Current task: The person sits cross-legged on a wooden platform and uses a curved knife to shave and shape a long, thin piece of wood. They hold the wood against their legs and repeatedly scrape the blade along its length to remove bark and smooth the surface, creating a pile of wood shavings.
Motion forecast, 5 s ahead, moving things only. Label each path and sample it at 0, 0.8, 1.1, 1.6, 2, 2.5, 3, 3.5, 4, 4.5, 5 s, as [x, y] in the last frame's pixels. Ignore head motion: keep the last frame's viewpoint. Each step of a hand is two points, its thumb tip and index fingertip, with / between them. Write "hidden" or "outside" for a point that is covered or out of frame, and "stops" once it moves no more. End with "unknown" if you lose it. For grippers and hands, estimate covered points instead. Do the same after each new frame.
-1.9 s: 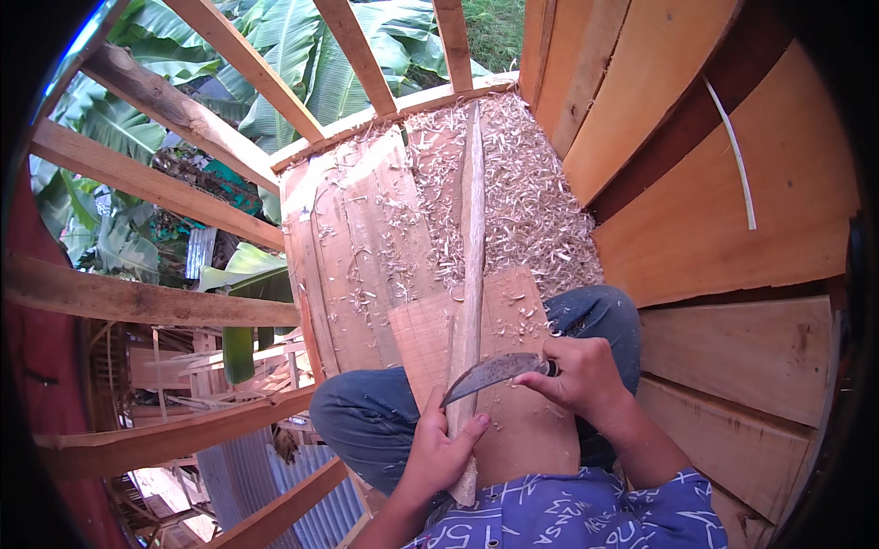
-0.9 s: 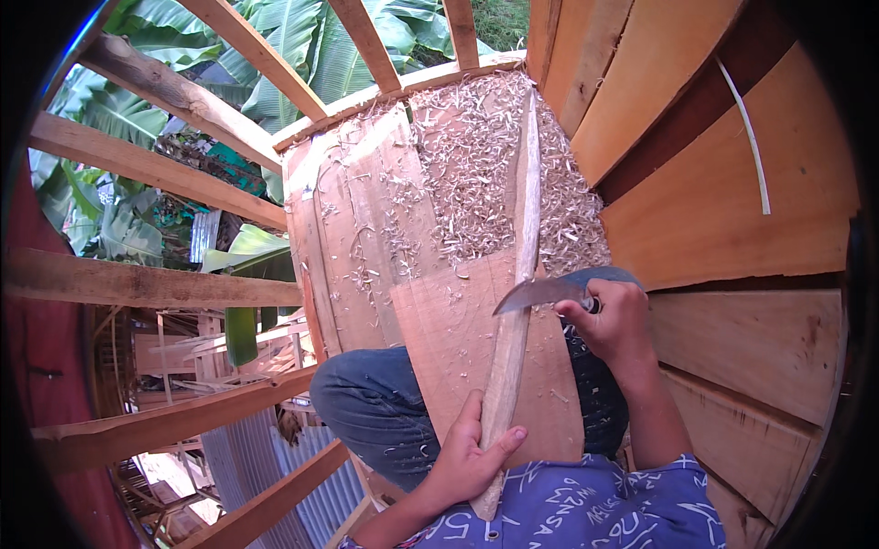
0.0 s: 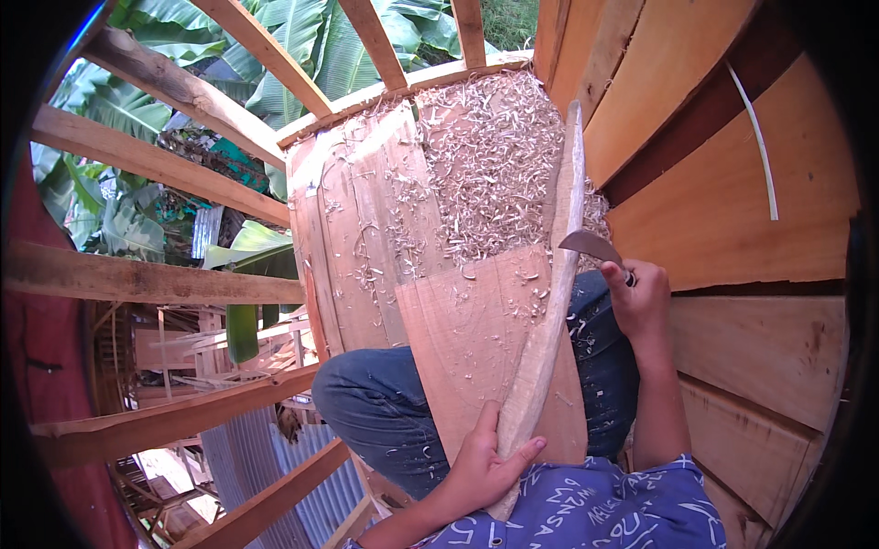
long carved wooden stick: [552, 318] [519, 289] [548, 310] [502, 284] [559, 319] [567, 317] [525, 288] [514, 275] [519, 269] [515, 282] [513, 302]
curved knife: [600, 248] [530, 363] [574, 284] [527, 379] [617, 263] [601, 265] [542, 368] [621, 299] [532, 335] [533, 327] [522, 332]
left hand: [543, 440]/[520, 407] [507, 409]/[484, 388] [517, 429]/[500, 407] [508, 421]/[483, 396] [537, 451]/[521, 423] [536, 449]/[519, 426] [520, 420]/[494, 402] [533, 418]/[508, 374] [504, 411]/[492, 357] [496, 402]/[466, 368] [494, 416]/[466, 381]
right hand: [596, 264]/[628, 291] [534, 373]/[584, 362] [579, 299]/[620, 315] [529, 391]/[586, 370] [615, 281]/[642, 307] [597, 283]/[629, 312] [539, 380]/[590, 366] [609, 307]/[610, 335] [499, 359]/[495, 330] [567, 318]/[581, 329] [565, 322]/[573, 321]

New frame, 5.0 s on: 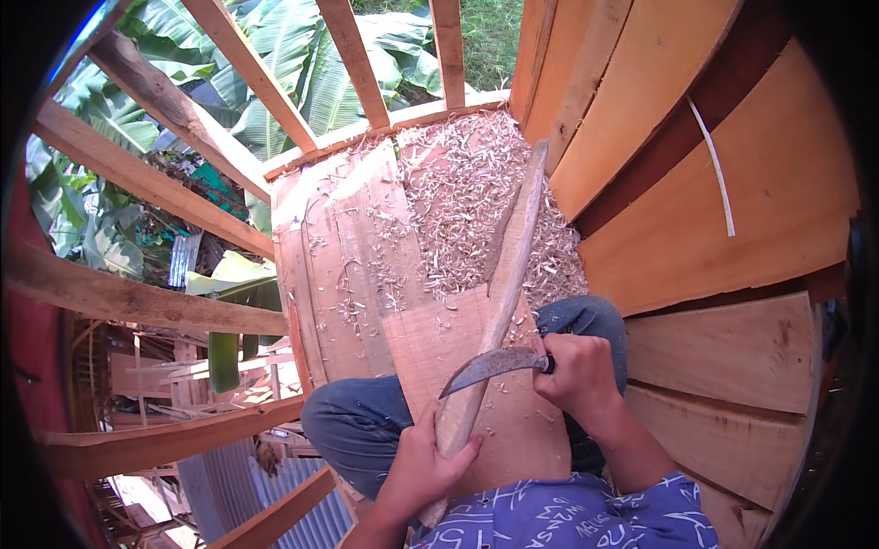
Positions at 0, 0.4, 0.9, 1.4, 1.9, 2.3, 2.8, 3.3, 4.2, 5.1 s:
long carved wooden stick: [494, 332] [497, 334] [514, 334] [473, 353] [483, 390] [497, 393] [495, 393] [484, 380] [485, 389] [480, 391]
curved knife: [504, 360] [505, 375] [523, 350] [495, 378] [490, 406] [496, 427] [505, 408] [502, 394] [578, 303] [510, 361]
left hand: [482, 438]/[453, 407] [484, 440]/[459, 407] [488, 445]/[456, 416] [451, 453]/[416, 448] [456, 474]/[425, 474] [465, 479]/[433, 477] [463, 476]/[433, 474] [459, 469]/[431, 466] [458, 472]/[431, 472] [440, 482]/[439, 473]
right hand: [544, 348]/[551, 347] [536, 365]/[549, 373] [545, 353]/[559, 357] [511, 394]/[542, 392] [507, 414]/[543, 411] [508, 433]/[546, 428] [511, 417]/[554, 412] [509, 404]/[554, 402] [582, 317]/[615, 339] [524, 371]/[561, 377]

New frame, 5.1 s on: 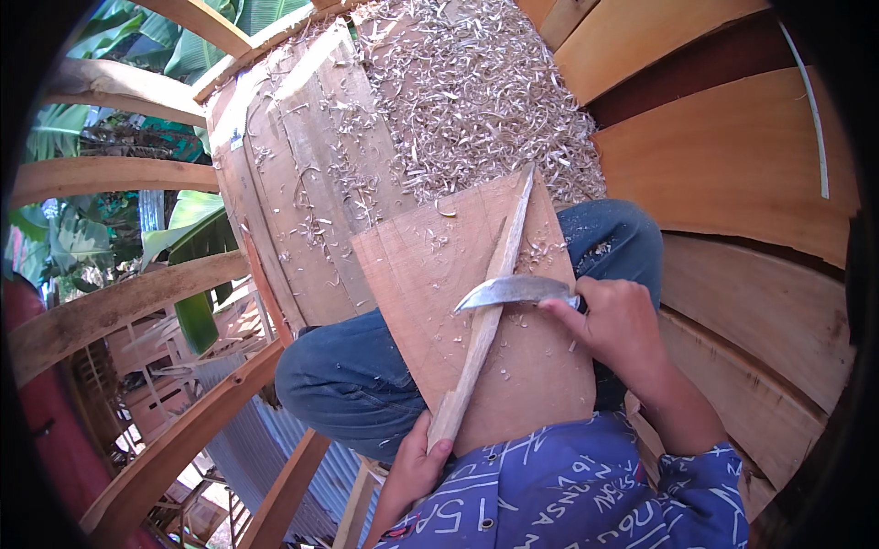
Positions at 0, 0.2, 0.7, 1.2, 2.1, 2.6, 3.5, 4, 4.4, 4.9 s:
long carved wooden stick: [485, 318] [488, 319] [492, 320] [491, 319] [500, 330] [512, 312] [515, 322] [523, 323] stops
curved knife: [526, 288] [536, 287] [580, 222] [573, 222] [531, 303] [528, 317] [535, 336] [527, 347] [566, 313] [538, 349]
left hand: [450, 439]/[446, 421] [449, 439]/[446, 421] [450, 445]/[449, 433] [454, 444]/[450, 435] [467, 443]/[447, 437] [473, 444]/[448, 435] [479, 446]/[451, 438] stops
right hand: [547, 305]/[588, 308] [556, 305]/[601, 310] [588, 255]/[624, 269] [577, 264]/[619, 274] [549, 320]/[597, 320] [549, 323]/[597, 320] [554, 348]/[601, 342] [551, 349]/[604, 343] [578, 329]/[633, 322] [559, 363]/[607, 352]

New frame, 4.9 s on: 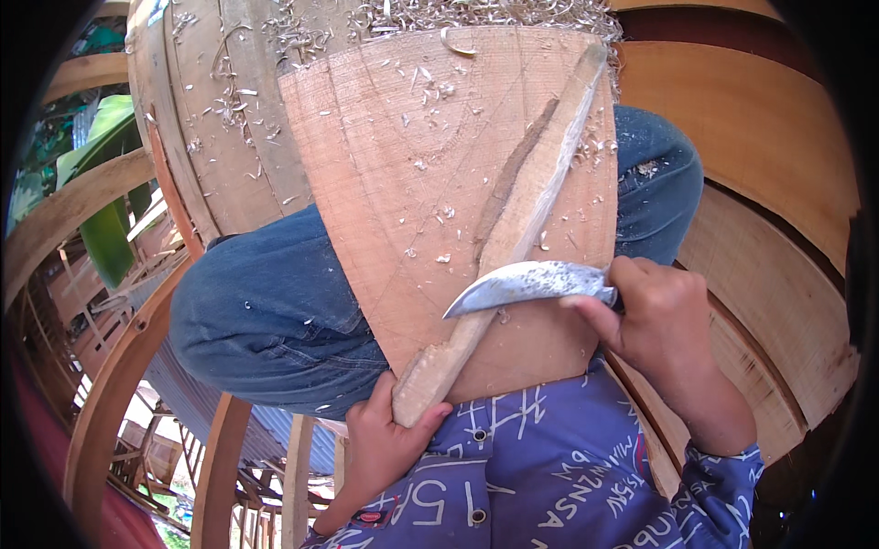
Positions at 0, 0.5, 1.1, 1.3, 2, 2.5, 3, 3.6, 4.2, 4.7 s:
long carved wooden stick: [511, 240] [506, 237] [498, 244] [503, 243] [501, 256] [504, 260] [499, 251] [503, 245] [500, 245] [506, 257]
curved knife: [538, 280] [566, 243] [503, 310] [520, 291] [554, 235] [554, 235] [569, 197] [562, 190] [608, 145] [619, 116]
left hand: [454, 403]/[410, 388] [455, 396]/[411, 384] [448, 393]/[407, 380] [451, 392]/[409, 378] [453, 392]/[408, 378] [453, 397]/[409, 390] [453, 395]/[408, 389] [454, 393]/[410, 384] [451, 396]/[406, 386] [448, 412]/[411, 362]
right hand: [567, 304]/[628, 299] [584, 266]/[644, 271] [539, 315]/[591, 304] [538, 312]/[592, 295] [578, 268]/[620, 277] [570, 261]/[620, 269] [582, 234]/[628, 249] [574, 224]/[622, 243] [601, 205]/[636, 225] [635, 161]/[653, 201]

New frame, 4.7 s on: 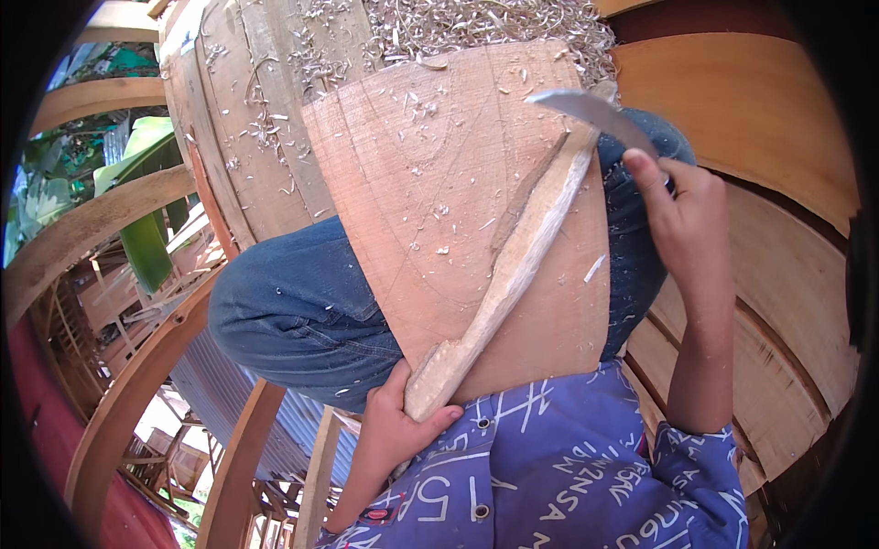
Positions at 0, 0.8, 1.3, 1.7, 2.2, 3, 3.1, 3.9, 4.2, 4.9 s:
long carved wooden stick: [518, 261] [473, 289] [485, 292] [482, 291] [495, 293] [501, 287] [508, 289] [519, 295] [513, 294] [467, 278]
curved knife: [607, 118] [587, 187] [588, 186] [561, 231] [559, 225] [570, 214] [688, 98] [590, 224] [606, 167] [641, 113]
left hand: [461, 407]/[430, 360] [434, 429]/[417, 393] [440, 426]/[420, 394] [439, 425]/[417, 394] [441, 423]/[423, 397] [448, 418]/[427, 398] [447, 421]/[426, 400] [448, 420]/[426, 403] [447, 421]/[428, 399] [419, 429]/[423, 418]
right hand: [622, 157]/[651, 197] [613, 211]/[647, 230] [608, 211]/[647, 227] [586, 252]/[633, 262] [577, 261]/[627, 265] [602, 213]/[652, 224] [700, 125]/[722, 172] [610, 240]/[656, 254] [620, 188]/[662, 215] [644, 148]/[676, 192]

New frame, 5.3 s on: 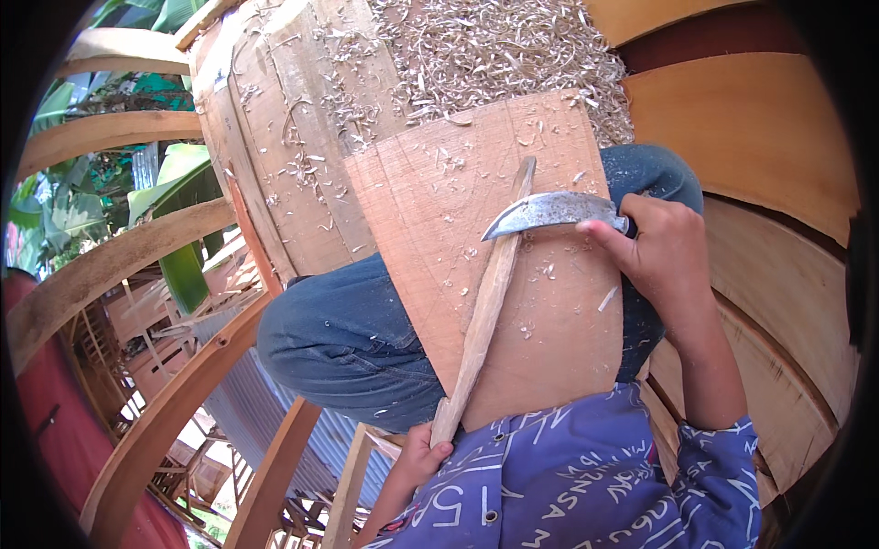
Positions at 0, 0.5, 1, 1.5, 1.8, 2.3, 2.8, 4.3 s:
long carved wooden stick: [488, 305] [481, 296] [483, 298] [479, 298] [476, 296] [402, 167] [406, 67] [552, 226]
curved knife: [563, 209] [593, 155] [520, 244] [604, 108] [576, 123] [576, 101] [596, 96] [727, 114]
left hand: [451, 442]/[451, 441] [447, 435]/[450, 435] [449, 435]/[451, 435] [448, 437]/[449, 436] [456, 432]/[454, 423] [450, 411]/[412, 328] [532, 494]/[494, 290] [583, 437]/[540, 329]
right hand: [581, 227]/[636, 232] [604, 187]/[653, 209] [549, 243]/[605, 239] [625, 131]/[655, 174] [600, 159]/[628, 173] [592, 152]/[617, 168] [603, 144]/[616, 161] [696, 112]/[712, 163]

